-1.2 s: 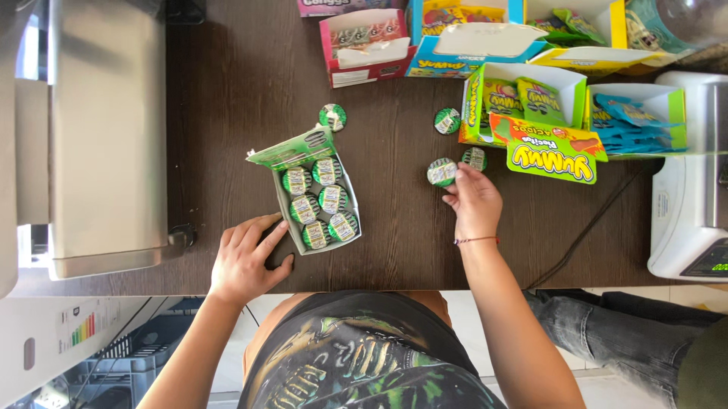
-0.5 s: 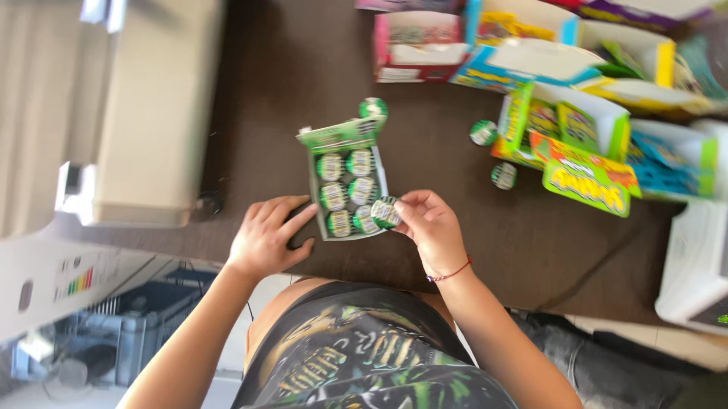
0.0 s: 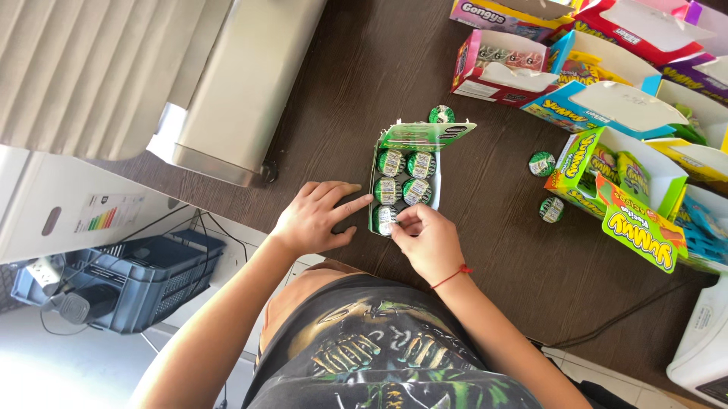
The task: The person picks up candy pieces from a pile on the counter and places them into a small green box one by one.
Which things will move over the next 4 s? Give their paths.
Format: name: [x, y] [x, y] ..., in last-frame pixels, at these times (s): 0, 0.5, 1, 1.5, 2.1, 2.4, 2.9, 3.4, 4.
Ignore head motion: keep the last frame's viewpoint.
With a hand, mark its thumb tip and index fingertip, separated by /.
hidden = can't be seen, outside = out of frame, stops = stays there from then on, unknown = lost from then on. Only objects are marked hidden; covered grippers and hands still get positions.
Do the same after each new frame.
round green-lidded candy cup: [541, 165] [541, 165] [526, 168] [475, 190] [475, 190] [473, 187] [445, 186] [421, 165] [424, 166]
right hand: [391, 229]/[399, 219] [429, 210]/[429, 207] [515, 173]/[531, 162] [506, 202]/[516, 189] [479, 208]/[483, 176] [465, 204]/[487, 172] [431, 193]/[460, 185] [406, 175]/[428, 170] [530, 211]/[564, 203]

